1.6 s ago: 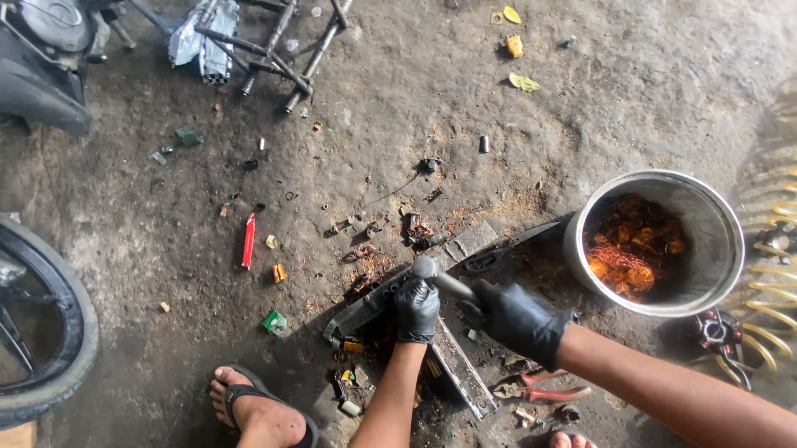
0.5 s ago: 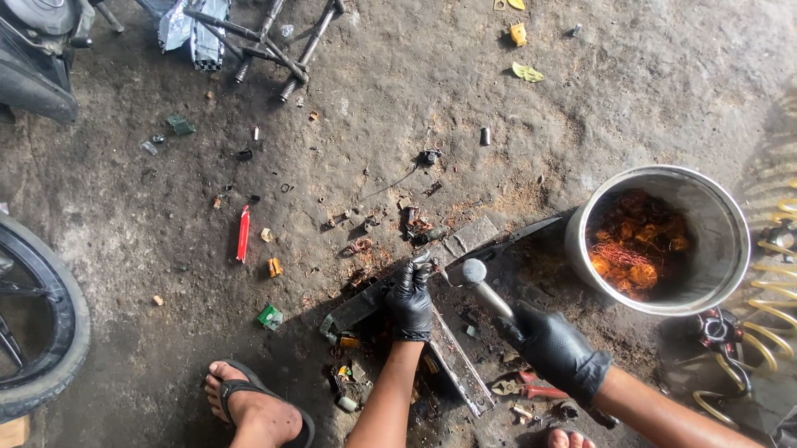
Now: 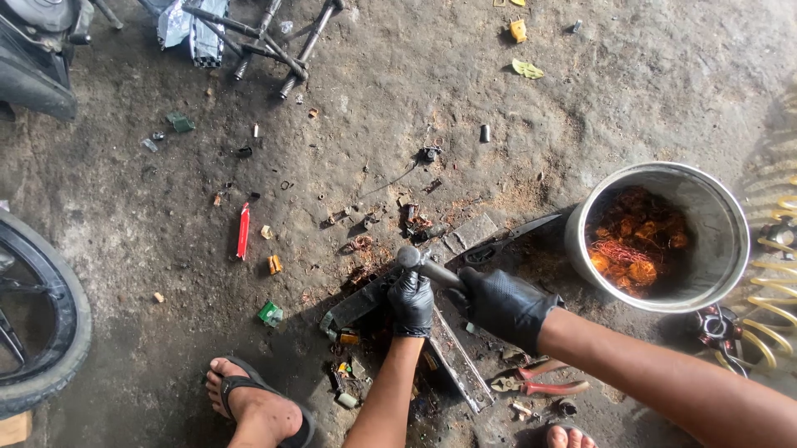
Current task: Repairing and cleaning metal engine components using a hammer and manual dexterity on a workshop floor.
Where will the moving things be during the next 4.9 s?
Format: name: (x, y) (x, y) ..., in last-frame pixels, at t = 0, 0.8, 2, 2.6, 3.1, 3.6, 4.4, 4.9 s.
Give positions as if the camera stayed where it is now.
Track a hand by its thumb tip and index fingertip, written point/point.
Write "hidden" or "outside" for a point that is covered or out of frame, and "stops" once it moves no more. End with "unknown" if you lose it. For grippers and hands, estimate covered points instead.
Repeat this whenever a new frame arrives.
metal-handled hammer: (468, 290) (477, 292) (494, 304) (480, 288) (495, 284) (564, 344) (641, 351) (641, 351)
small copper-wound coil part: (418, 263) hidden (422, 259) (423, 254) (425, 251) (429, 275) (513, 306) (513, 308)
left hand: (421, 269)/(423, 264) (419, 268)/(415, 260) (427, 265)/(421, 262) (429, 263)/(430, 256) (429, 259)/(427, 252) (443, 278)/(440, 270) (509, 318)/(518, 288) (509, 315)/(500, 294)
right hand: (452, 295)/(456, 294) (454, 291)/(459, 287) (476, 310)/(485, 301) (460, 292)/(467, 286) (472, 286)/(481, 283) (580, 345)/(554, 342) (518, 311)/(507, 298) (519, 327)/(513, 313)

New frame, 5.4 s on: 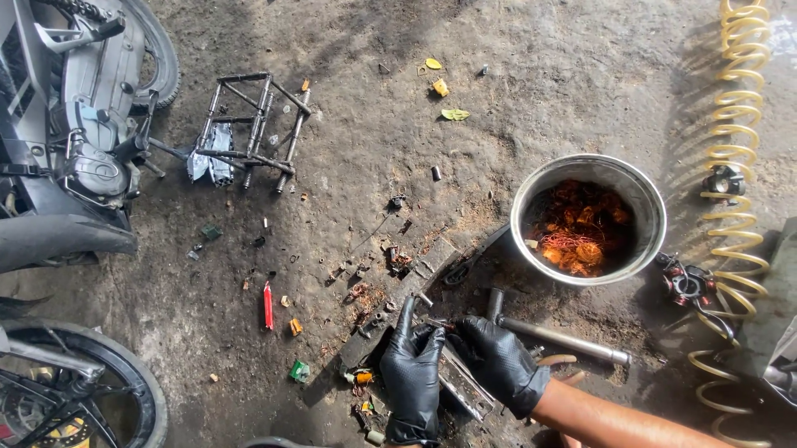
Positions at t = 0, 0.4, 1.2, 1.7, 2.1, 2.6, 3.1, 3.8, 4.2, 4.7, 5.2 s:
small copper-wound coil part: (445, 326) (444, 328) (449, 327) (449, 325) (451, 332) (447, 341) (450, 345) (425, 335) (433, 342) (445, 342) (442, 339)
left hand: (443, 333)/(408, 297) (439, 336)/(403, 298) (460, 343)/(442, 311) (446, 340)/(440, 321) (436, 343)/(436, 333) (431, 341)/(438, 337) (436, 340)/(441, 339) (414, 332)/(411, 321) (423, 335)/(428, 322) (440, 353)/(440, 341) (440, 352)/(437, 336)
right hand: (453, 345)/(452, 330) (454, 350)/(452, 330) (459, 334)/(451, 336) (458, 324)/(451, 319) (458, 326)/(451, 322) (461, 332)/(448, 329) (467, 345)/(454, 337) (459, 326)/(452, 328) (458, 333)/(453, 348) (451, 333)/(453, 346) (453, 331)/(449, 333)

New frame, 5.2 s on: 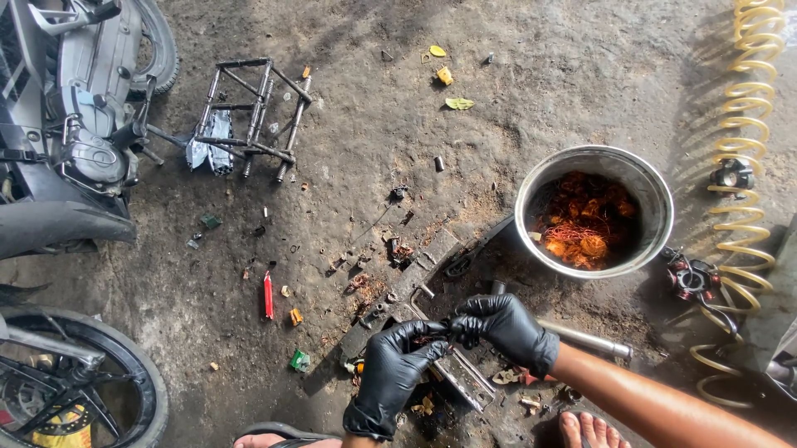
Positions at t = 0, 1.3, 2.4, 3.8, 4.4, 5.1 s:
small copper-wound coil part: (446, 331) (444, 345) (449, 337) (410, 324) (429, 325) (430, 321)
left hand: (443, 344)/(441, 328) (442, 355)/(443, 344) (431, 348)/(443, 341) (400, 327)/(404, 320) (420, 324)/(426, 324) (420, 324)/(422, 299)
right hand: (457, 323)/(452, 325) (453, 338)/(448, 335) (459, 329)/(452, 331) (487, 303)/(479, 300) (460, 337)/(452, 305) (464, 323)/(456, 304)

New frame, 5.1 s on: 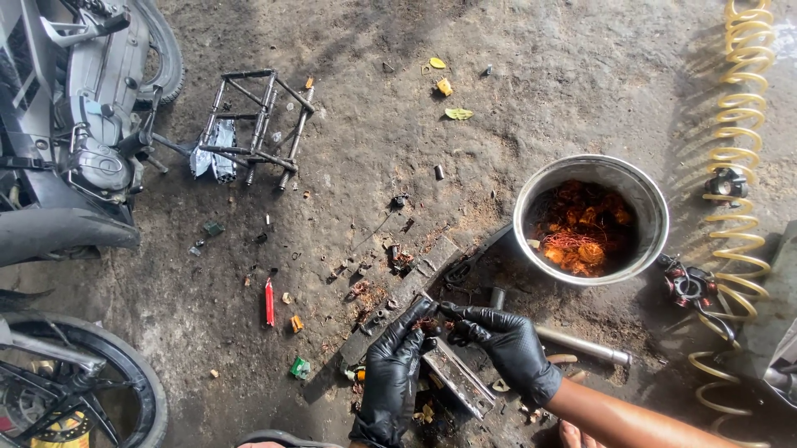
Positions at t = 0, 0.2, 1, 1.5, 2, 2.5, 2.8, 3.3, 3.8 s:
small copper-wound coil part: (430, 327) (437, 331) (447, 333) (440, 345) (450, 349) (452, 331) (452, 333) (457, 339) (456, 348)
left hand: (420, 331)/(422, 306) (426, 335)/(427, 315) (445, 343)/(445, 333) (447, 345)/(460, 349) (443, 352)/(457, 349) (467, 351)/(440, 304) (453, 344)/(447, 323) (454, 343)/(452, 335) (452, 349)/(459, 352)
right hand: (463, 329)/(455, 311) (461, 333)/(451, 319) (460, 336)/(456, 325) (452, 363)/(436, 335) (470, 357)/(461, 348) (460, 335)/(453, 332) (464, 339)/(455, 328) (475, 351)/(469, 337) (471, 358)/(458, 341)

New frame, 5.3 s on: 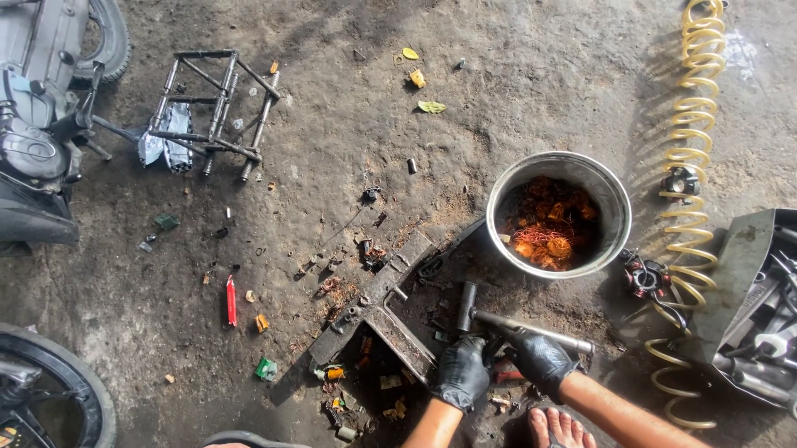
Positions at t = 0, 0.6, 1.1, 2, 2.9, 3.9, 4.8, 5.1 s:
small copper-wound coil part: hidden (456, 333) (450, 315) hidden (435, 321) (424, 328) (411, 331) (425, 338)
left hand: (478, 350)/(482, 345) (451, 341)/(441, 318) (445, 327)/(430, 302) (424, 283)/(425, 288) (418, 333)/(418, 326) (416, 328)/(413, 320) (405, 323)/(409, 324) (424, 342)/(430, 336)
right hand: (503, 370)/(488, 324) (469, 337)/(458, 318) (461, 314)/(449, 292) (481, 323)/(475, 304) (451, 327)/(436, 314) (445, 345)/(434, 330) (448, 333)/(446, 325) (441, 333)/(441, 326)

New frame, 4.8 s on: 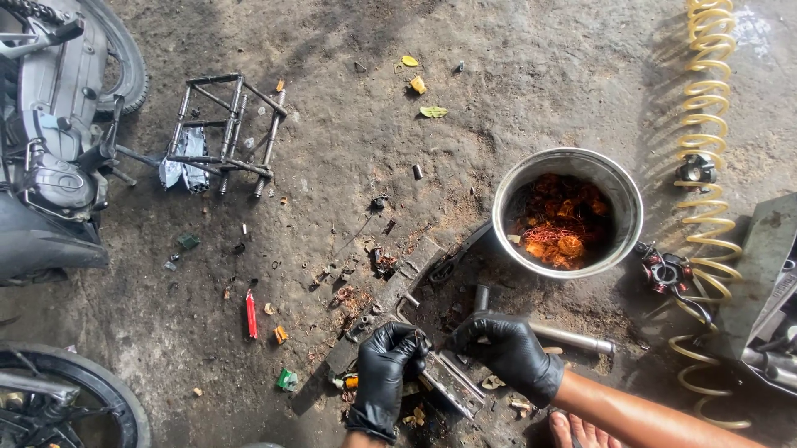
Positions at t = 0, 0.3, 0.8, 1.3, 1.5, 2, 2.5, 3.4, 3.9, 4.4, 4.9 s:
small copper-wound coil part: (423, 343) (438, 350) (443, 344) (447, 336) (441, 344) (447, 345) (451, 358) (439, 339) (449, 355) (434, 337) (442, 339)
left hand: (417, 336)/(421, 336) (439, 354)/(444, 348) (430, 338)/(432, 335) (433, 346)/(439, 340) (434, 347)/(433, 335) (427, 337)/(433, 333) (443, 348)/(448, 344) (435, 338)/(436, 334) (432, 350)/(443, 345) (421, 334)/(430, 333) (429, 343)/(433, 337)
right hand: (460, 344)/(458, 337) (454, 344)/(453, 337) (462, 352)/(460, 349) (471, 345)/(464, 339) (462, 358)/(457, 354) (466, 349)/(465, 345) (468, 327)/(469, 325) (467, 345)/(472, 348) (467, 324)/(464, 323) (462, 346)/(453, 341) (459, 342)/(444, 336)

